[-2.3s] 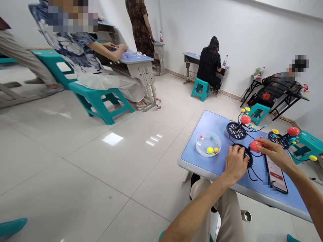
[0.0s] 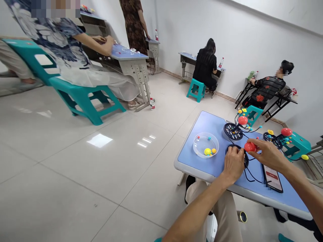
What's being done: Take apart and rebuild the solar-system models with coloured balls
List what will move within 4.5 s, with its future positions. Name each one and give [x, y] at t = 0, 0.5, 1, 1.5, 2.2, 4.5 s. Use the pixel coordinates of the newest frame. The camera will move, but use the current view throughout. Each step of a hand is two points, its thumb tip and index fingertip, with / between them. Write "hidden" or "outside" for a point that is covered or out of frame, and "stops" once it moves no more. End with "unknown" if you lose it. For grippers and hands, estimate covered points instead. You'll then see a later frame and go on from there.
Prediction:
red sun dome half: [250, 145] [248, 145] [257, 147] [270, 148] [262, 147] [239, 172]
red sun half with socket: [250, 149] [247, 149] [257, 150] [268, 152] [262, 150] [210, 142]
left hand: [243, 154]/[245, 151] [243, 156]/[242, 148] [247, 147]/[245, 140] [230, 147]/[228, 148] [238, 145]/[234, 143] [209, 144]/[205, 134]
right hand: [250, 149]/[246, 144] [249, 151]/[245, 145] [248, 153]/[249, 143] [248, 164]/[246, 158] [262, 147]/[258, 143] [235, 180]/[233, 164]

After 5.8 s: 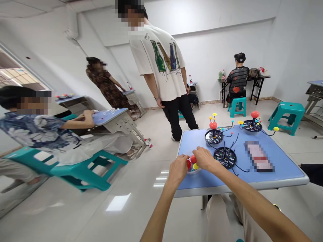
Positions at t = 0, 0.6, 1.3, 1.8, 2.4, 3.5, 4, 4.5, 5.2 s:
left hand: [183, 162]/[189, 159] [182, 161]/[189, 159] [205, 170]/[206, 165] [220, 160]/[221, 156] [225, 154]/[224, 150] [225, 152]/[224, 150] unknown
right hand: [199, 158]/[195, 156] [197, 162]/[196, 162] [217, 148]/[212, 150] [235, 152]/[231, 153] [229, 150]/[223, 150] [227, 141]/[227, 145] [225, 145]/[227, 142] [228, 142]/[228, 140] [230, 151]/[230, 156]

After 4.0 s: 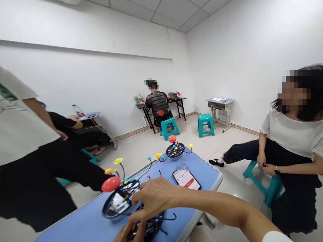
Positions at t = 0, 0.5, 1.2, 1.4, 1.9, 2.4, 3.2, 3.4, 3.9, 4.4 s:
short black ring arm: hidden hidden [145, 213] [141, 216] [135, 221] outside outside [128, 203] hidden hidden
right hand: [126, 222]/[135, 208] [133, 211]/[137, 203] [150, 213]/[152, 218] [146, 211]/[149, 220] [135, 217]/[137, 226] outside outside [121, 204]/[121, 217] outside [145, 202]/[140, 205]

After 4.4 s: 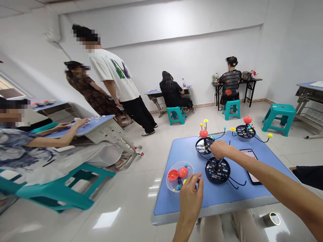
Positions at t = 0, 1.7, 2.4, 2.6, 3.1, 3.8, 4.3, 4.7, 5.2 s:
short black ring arm: [209, 147] [177, 184] [183, 166] hidden hidden hidden hidden hidden hidden
curved black rod tip: hidden [171, 192] [168, 185] hidden hidden hidden hidden hidden hidden
left hand: [200, 177]/[203, 175] [176, 189]/[180, 181] [167, 188]/[172, 184] [175, 182]/[181, 176] [213, 177]/[211, 170] [220, 164]/[219, 161] [219, 165]/[221, 169] [218, 165]/[217, 161] [219, 165]/[219, 162]
right hand: [219, 154]/[215, 154] [176, 181]/[178, 184] [186, 163]/[186, 167] [180, 173]/[182, 175] [223, 152]/[219, 156] [222, 161]/[223, 164] [222, 162]/[224, 166] [223, 162]/[222, 164] [220, 162]/[218, 164]

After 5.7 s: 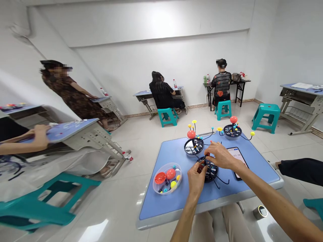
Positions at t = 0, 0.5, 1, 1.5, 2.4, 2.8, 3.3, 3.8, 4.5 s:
black ring arm: [204, 159] [199, 169] [197, 197] [180, 210] [173, 177] [175, 176] hidden hidden hidden
curved black rod tip: hidden [193, 174] [186, 192] [169, 204] [159, 180] hidden hidden hidden hidden
black ring arm: hidden hidden hidden hidden hidden hidden hidden [207, 163] [210, 156]
left hand: [207, 165]/[206, 162] [199, 173]/[198, 168] [189, 196]/[193, 195] [172, 205]/[177, 208] [159, 181]/[164, 183] [164, 181]/[169, 178] [197, 170]/[199, 165] [205, 167]/[208, 161] [207, 166]/[207, 160]
right hand: [208, 156]/[206, 158] [203, 169]/[199, 172] [198, 199]/[196, 202] [182, 210]/[182, 221] [174, 178]/[176, 178] [175, 175]/[176, 174] [210, 162]/[210, 164] [211, 164]/[211, 168] [214, 155]/[216, 164]

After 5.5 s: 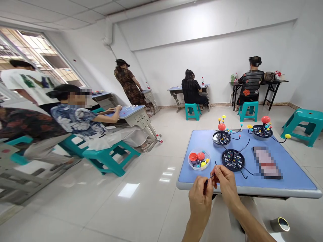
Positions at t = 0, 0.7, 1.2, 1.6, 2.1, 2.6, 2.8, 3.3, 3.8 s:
long black ring arm: hidden hidden hidden hidden hidden [233, 147] [231, 147] [217, 164] [219, 163]
curved black rod tip: hidden hidden hidden hidden hidden hidden [223, 143] [206, 154] [173, 146]
left hand: [209, 179]/[212, 182] [196, 161]/[198, 157] [222, 163]/[225, 163] [231, 156]/[234, 153] [233, 158]/[236, 156] [233, 159]/[233, 153] [227, 150]/[226, 148] [211, 156]/[212, 160] [178, 151]/[179, 153]
right hand: [213, 165]/[212, 176] [201, 153]/[200, 158] [231, 143]/[231, 148] [229, 150]/[234, 154] [234, 152]/[233, 153] [238, 145]/[237, 149] [238, 150]/[237, 155] [220, 167]/[218, 171] [224, 166]/[221, 171]

